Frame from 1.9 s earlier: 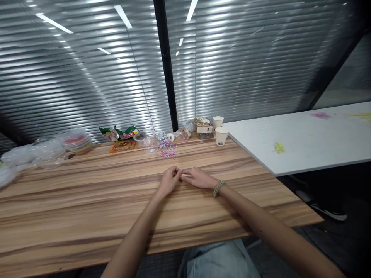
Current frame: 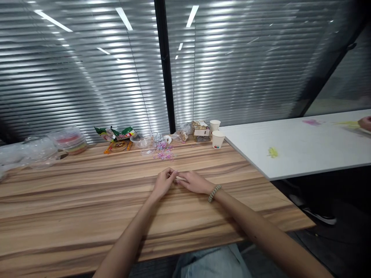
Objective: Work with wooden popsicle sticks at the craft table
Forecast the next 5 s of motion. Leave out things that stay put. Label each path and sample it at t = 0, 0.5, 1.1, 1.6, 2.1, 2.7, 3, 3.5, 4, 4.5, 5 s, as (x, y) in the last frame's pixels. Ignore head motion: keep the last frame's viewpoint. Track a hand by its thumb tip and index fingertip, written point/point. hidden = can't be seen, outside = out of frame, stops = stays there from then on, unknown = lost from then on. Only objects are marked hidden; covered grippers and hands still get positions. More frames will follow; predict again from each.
bundle of wooden popsicle sticks: (180, 178) (180, 178) (180, 177) (183, 174) (184, 165) (187, 166) (188, 167) (190, 164) (190, 164) (187, 167) (190, 168)
left hand: (178, 171)/(177, 177) (178, 171)/(177, 177) (178, 170)/(177, 176) (180, 170)/(177, 174) (179, 169)/(179, 172) (179, 169)/(182, 169) (182, 170)/(186, 169) (178, 167)/(183, 166) (181, 169)/(186, 169) (178, 171)/(183, 173) (182, 170)/(183, 169)
right hand: (178, 181)/(175, 180) (178, 182)/(175, 180) (178, 178)/(175, 180) (179, 175)/(178, 179) (183, 166)/(184, 171) (180, 171)/(182, 170) (180, 172)/(183, 173) (182, 169)/(183, 169) (182, 168)/(183, 169) (179, 171)/(180, 173) (185, 161)/(181, 168)

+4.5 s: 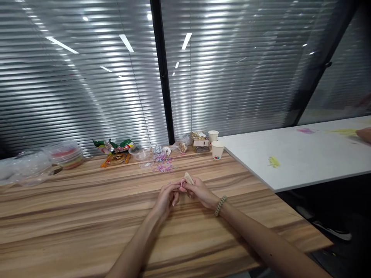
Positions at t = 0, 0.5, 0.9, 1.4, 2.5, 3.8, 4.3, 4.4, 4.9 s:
bundle of wooden popsicle sticks: (189, 180) (192, 181) (192, 181) (192, 182) (195, 179) (197, 178) (195, 180) (194, 180) (192, 181)
small pink rubber band: (182, 185) (183, 184) (183, 184) (179, 186) (177, 184) (173, 181) (178, 184) stops
left hand: (179, 185)/(185, 187) (183, 184)/(184, 182) (184, 187)/(185, 183) (179, 185)/(180, 182) (177, 184)/(179, 184) (175, 182)/(175, 180) (179, 185)/(181, 184) stops
right hand: (180, 185)/(182, 187) (187, 174)/(183, 182) (190, 173)/(184, 180) (186, 174)/(182, 181) (190, 170)/(187, 176) (191, 169)/(188, 175) (189, 171)/(186, 176) (189, 172)/(186, 176) (186, 174)/(183, 179)

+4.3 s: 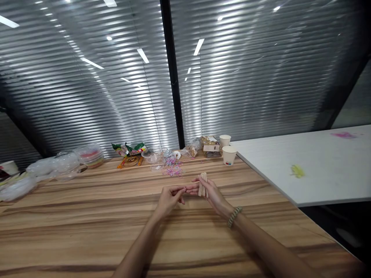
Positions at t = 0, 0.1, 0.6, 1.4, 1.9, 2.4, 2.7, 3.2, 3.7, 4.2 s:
small pink rubber band: (185, 188) (186, 188) (184, 189) (183, 186) (180, 186) stops
left hand: (187, 189)/(189, 188) (187, 190)/(189, 188) (186, 191)/(188, 187) (184, 186)/(183, 187) (186, 187)/(186, 186) (188, 191)/(191, 188) (188, 190)/(190, 186) (187, 191)/(191, 189) (188, 195)/(193, 196) (187, 194)/(191, 193)
right hand: (197, 176)/(194, 181) (197, 176)/(194, 181) (194, 178)/(192, 183) (194, 179)/(190, 183) (194, 178)/(191, 183) (192, 180)/(188, 184) (193, 179)/(189, 183) (194, 180)/(191, 184) (192, 183)/(190, 188) (190, 184)/(189, 189)

